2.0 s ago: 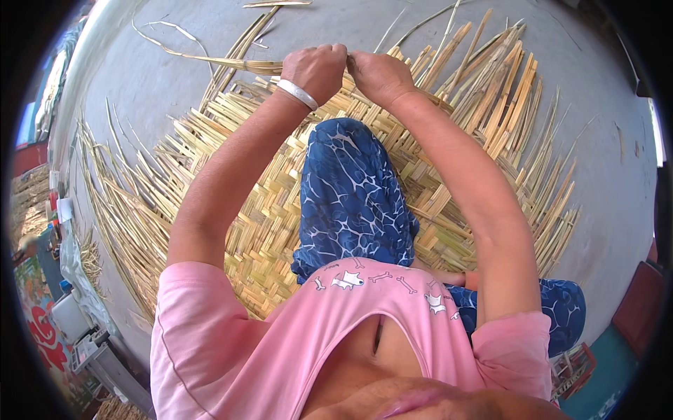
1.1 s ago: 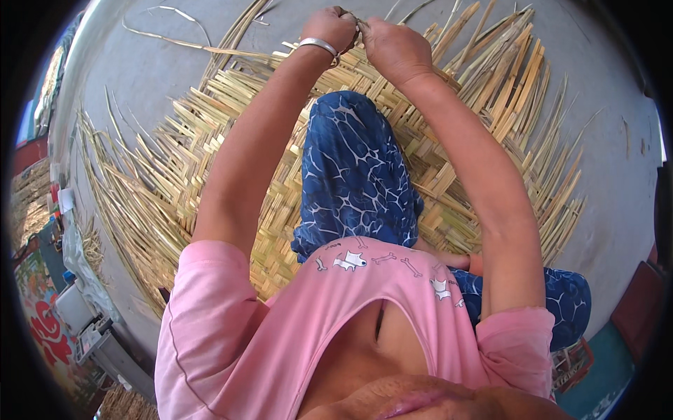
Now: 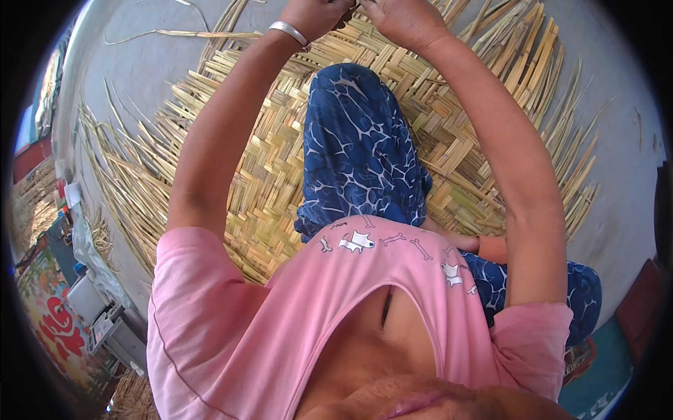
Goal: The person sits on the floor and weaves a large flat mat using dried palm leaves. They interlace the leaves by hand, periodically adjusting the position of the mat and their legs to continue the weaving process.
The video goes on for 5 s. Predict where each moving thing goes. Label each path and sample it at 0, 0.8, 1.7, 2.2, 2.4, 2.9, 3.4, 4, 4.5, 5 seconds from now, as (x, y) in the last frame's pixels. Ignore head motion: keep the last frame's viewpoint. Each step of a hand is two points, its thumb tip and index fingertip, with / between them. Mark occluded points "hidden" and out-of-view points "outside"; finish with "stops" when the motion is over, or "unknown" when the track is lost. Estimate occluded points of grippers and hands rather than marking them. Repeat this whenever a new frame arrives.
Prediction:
left hand: (350, 1)/(351, 9) (346, 11)/(343, 15) (343, 3)/(342, 11) (410, 27)/(414, 32) (430, 23)/(434, 28) (436, 30)/(430, 22) (449, 37)/(436, 31) (445, 34)/(439, 38) (445, 33)/(447, 37) (436, 18)/(440, 14)
right hand: (370, 5)/(377, 8) (361, 6)/(371, 11) (368, 9)/(362, 1) (442, 47)/(443, 42) (455, 45)/(457, 42) (460, 35)/(461, 34) (464, 33)/(464, 34) (463, 33)/(467, 35) (459, 37)/(462, 37) (446, 48)/(444, 37)

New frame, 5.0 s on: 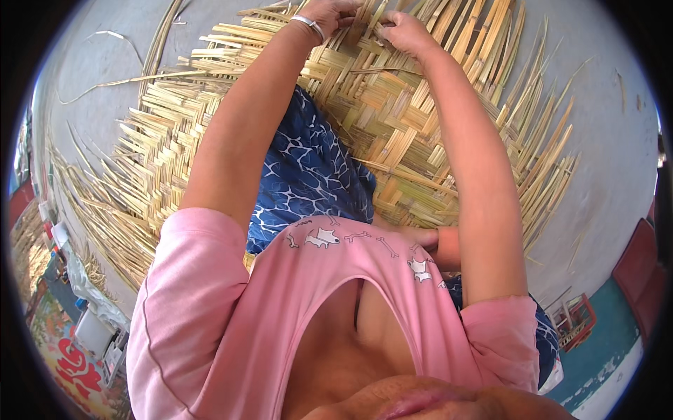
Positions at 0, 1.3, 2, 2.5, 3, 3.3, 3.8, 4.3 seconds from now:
long dried palm leaf strip: (226, 72) (226, 72) (226, 72) (226, 72) (226, 72) (226, 72) (188, 85) (231, 78)
left hand: (363, 2)/outside (329, 36)/(323, 26) (346, 55)/(347, 42) (341, 48)/(317, 31) (342, 57)/(330, 40) (342, 47)/(333, 36) (237, 75)/(238, 64) (350, 49)/(362, 39)
right hand: (381, 31)/(379, 19) (391, 41)/(380, 27) (384, 55)/(375, 38) (394, 72)/(394, 49) (399, 72)/(404, 48) (386, 64)/(384, 56) (382, 156)/(380, 141) (398, 91)/(374, 97)

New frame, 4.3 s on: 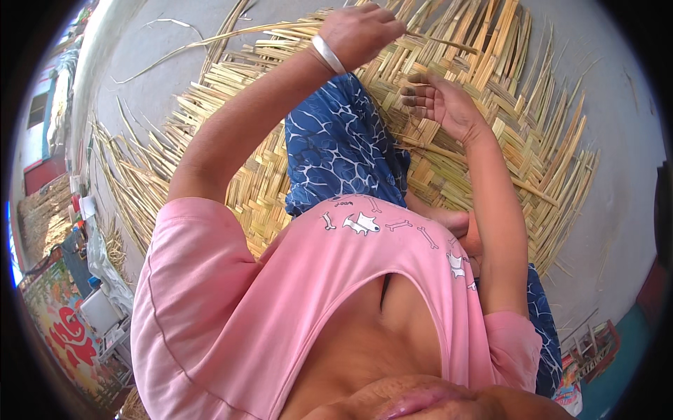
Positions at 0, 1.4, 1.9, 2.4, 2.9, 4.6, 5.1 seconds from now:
long dried palm leaf strip: (310, 25) (461, 85) (449, 93) (469, 109) (492, 106) (498, 61) (487, 53)
left hand: (389, 36)/(397, 31) (400, 55)/(402, 57) (405, 61)/(400, 62) (431, 63)/(430, 65) (341, 4)/outside (433, 11)/(437, 17) (426, 14)/(428, 19)
right hand: (427, 73)/(409, 81) (484, 87)/(477, 89) (463, 90)/(457, 90) (462, 98)/(455, 99) (501, 108)/(497, 110) (497, 71)/(502, 72) (492, 63)/(491, 64)

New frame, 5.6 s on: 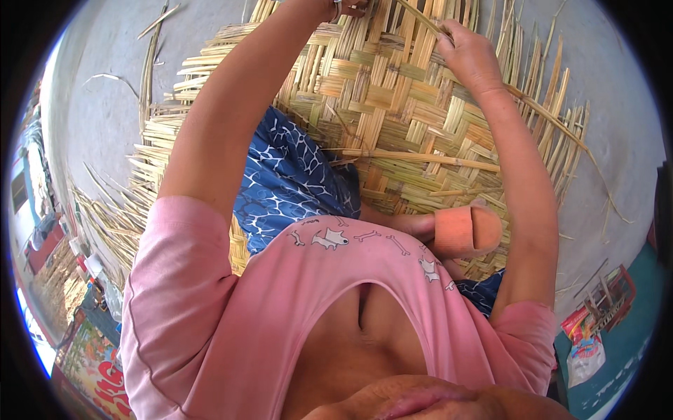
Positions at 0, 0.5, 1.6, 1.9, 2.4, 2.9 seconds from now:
long dried palm leaf strip: (426, 21) (431, 20) (441, 31) (444, 18) (435, 14) (435, 41)
left hand: outside (404, 3)/(384, 4) outside outside outside (320, 8)/(312, 11)
right hand: (440, 35)/(443, 26) (443, 17)/(444, 9) (449, 27)/(455, 20) (438, 25)/(439, 9) (433, 15)/(436, 13) (444, 38)/(445, 33)

